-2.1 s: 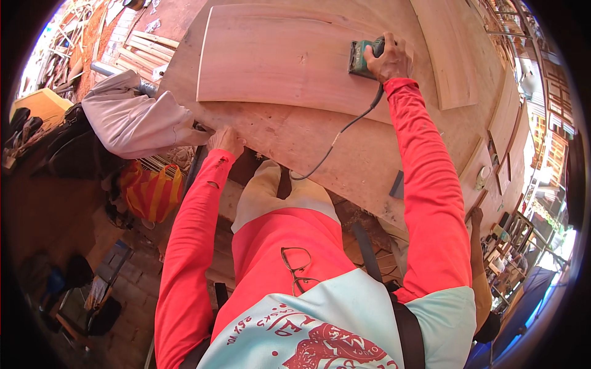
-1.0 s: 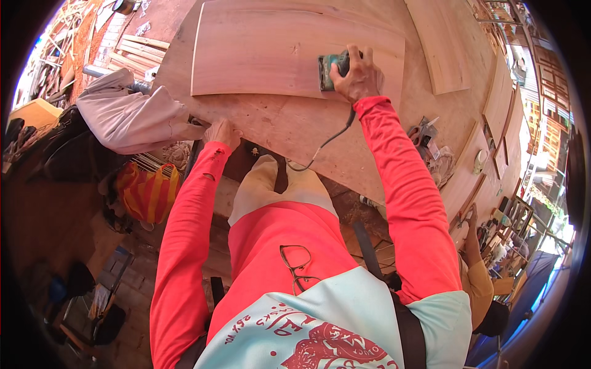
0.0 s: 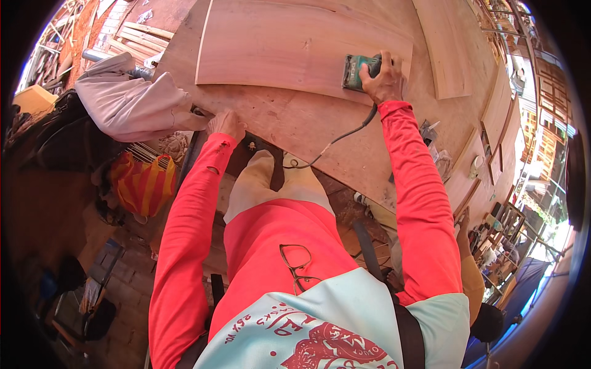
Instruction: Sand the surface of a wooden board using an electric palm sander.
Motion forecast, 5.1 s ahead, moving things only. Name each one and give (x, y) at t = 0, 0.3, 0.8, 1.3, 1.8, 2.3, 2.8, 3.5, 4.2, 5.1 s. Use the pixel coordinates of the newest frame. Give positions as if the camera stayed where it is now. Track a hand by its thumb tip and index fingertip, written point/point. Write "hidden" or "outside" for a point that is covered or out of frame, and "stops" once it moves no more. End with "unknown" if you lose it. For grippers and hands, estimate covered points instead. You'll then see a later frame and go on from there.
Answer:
green electric palm sander: (358, 73) (320, 62) (354, 91) (329, 81) (389, 103) (396, 91) (363, 73) (349, 83) (376, 85) (377, 65)
left hand: (243, 125)/(235, 125) (244, 123)/(234, 122) (244, 126)/(232, 124) (242, 124)/(231, 122) (240, 126)/(227, 121) (236, 125)/(222, 122) (236, 125)/(223, 121) (237, 125)/(224, 120) (219, 120)/(210, 114) (217, 122)/(207, 119)
right hand: (364, 65)/(380, 54) (321, 55)/(336, 39) (359, 88)/(375, 74) (333, 75)/(348, 61) (394, 101)/(410, 92) (404, 86)/(419, 80) (365, 66)/(381, 55) (352, 80)/(367, 67) (373, 88)/(389, 82) (374, 69)/(388, 60)

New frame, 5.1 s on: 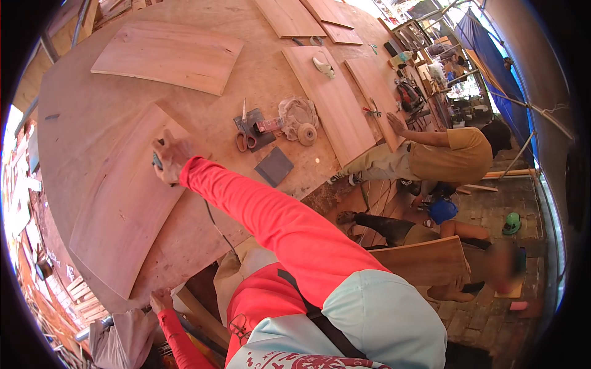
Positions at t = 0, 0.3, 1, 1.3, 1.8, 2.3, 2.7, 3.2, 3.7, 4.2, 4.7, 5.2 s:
green electric palm sander: (160, 160) (189, 134) (173, 147) (166, 151) (155, 101) (178, 130) (154, 111) (148, 123) (122, 156) (114, 156) (121, 139) (141, 140)
right hand: (162, 164)/(160, 145) (163, 143)/(167, 131) (175, 140)/(177, 138) (167, 149)/(162, 128) (156, 89)/(152, 67) (174, 121)/(175, 100) (146, 101)/(149, 80) (139, 114)/(138, 93) (113, 150)/(112, 130) (109, 156)/(102, 126) (111, 133)/(112, 112) (132, 131)/(131, 111)

